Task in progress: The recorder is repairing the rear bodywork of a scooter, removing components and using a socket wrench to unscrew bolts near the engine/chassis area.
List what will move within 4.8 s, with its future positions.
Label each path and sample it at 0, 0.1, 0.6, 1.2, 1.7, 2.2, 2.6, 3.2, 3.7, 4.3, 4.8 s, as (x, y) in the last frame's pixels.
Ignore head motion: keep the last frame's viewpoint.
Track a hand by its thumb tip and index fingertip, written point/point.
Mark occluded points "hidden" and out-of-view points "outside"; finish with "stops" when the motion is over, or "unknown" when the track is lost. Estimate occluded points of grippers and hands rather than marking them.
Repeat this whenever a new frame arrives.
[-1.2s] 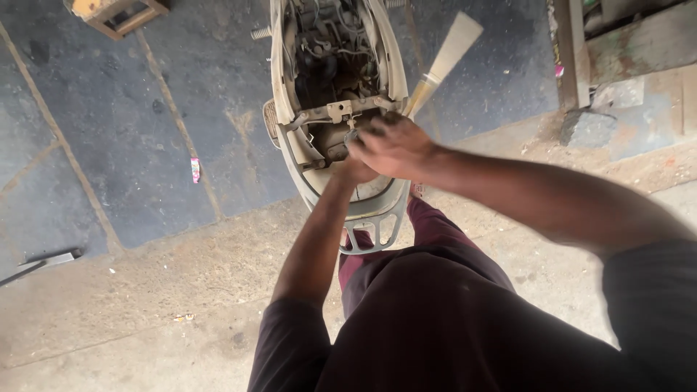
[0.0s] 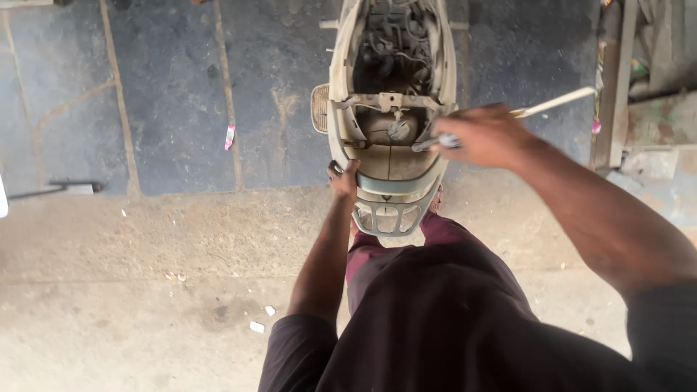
chrome ratchet socket wrench with yellow band: (490, 123) (494, 109) (430, 113) (403, 139) (414, 111) (439, 155) (409, 99) (431, 120) (429, 120) (418, 98) (433, 132)
left hand: (357, 159)/(332, 158) (357, 157)/(330, 158) (375, 164)/(347, 169) (386, 165)/(359, 131) (393, 137)/(392, 125) (424, 129)/(423, 109) (414, 136)/(412, 124) (408, 135)/(404, 121) (400, 136)/(403, 124) (402, 127)/(398, 110) (411, 147)/(401, 130)
right hand: (438, 150)/(442, 134) (440, 137)/(444, 123) (387, 141)/(390, 128) (376, 146)/(369, 129) (425, 126)/(440, 114) (445, 179)/(456, 176) (426, 88)/(417, 80) (427, 132)/(432, 108) (429, 127)/(437, 114) (437, 98)/(422, 79) (448, 132)/(444, 106)

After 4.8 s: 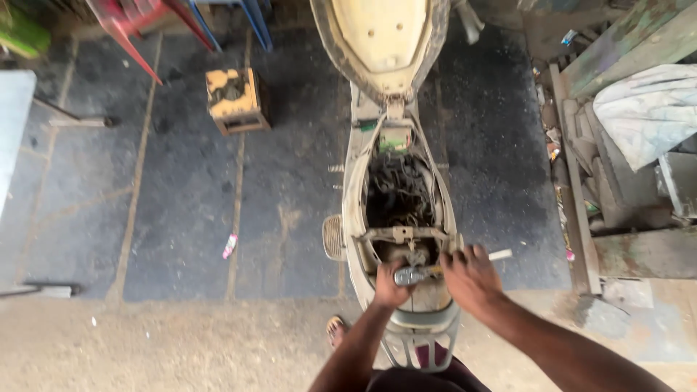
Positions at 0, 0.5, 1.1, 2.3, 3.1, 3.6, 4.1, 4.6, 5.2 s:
chrome ratchet socket wrench with yellow band: (438, 268) (432, 250) (431, 271) (438, 264) (427, 215) (419, 213) (403, 198) (411, 214) (463, 293)
left hand: (418, 279)/(408, 264) (417, 266)/(414, 261) (410, 275)/(409, 263) (416, 275)/(416, 266) (404, 224)/(402, 217) (399, 216)/(397, 208) (390, 216)/(386, 212) (390, 216)/(386, 214) (471, 296)/(473, 286)
right hand: (452, 270)/(447, 248) (466, 234)/(473, 200) (445, 280)/(441, 264) (449, 270)/(446, 254) (425, 226)/(437, 214) (418, 219)/(426, 213) unknown

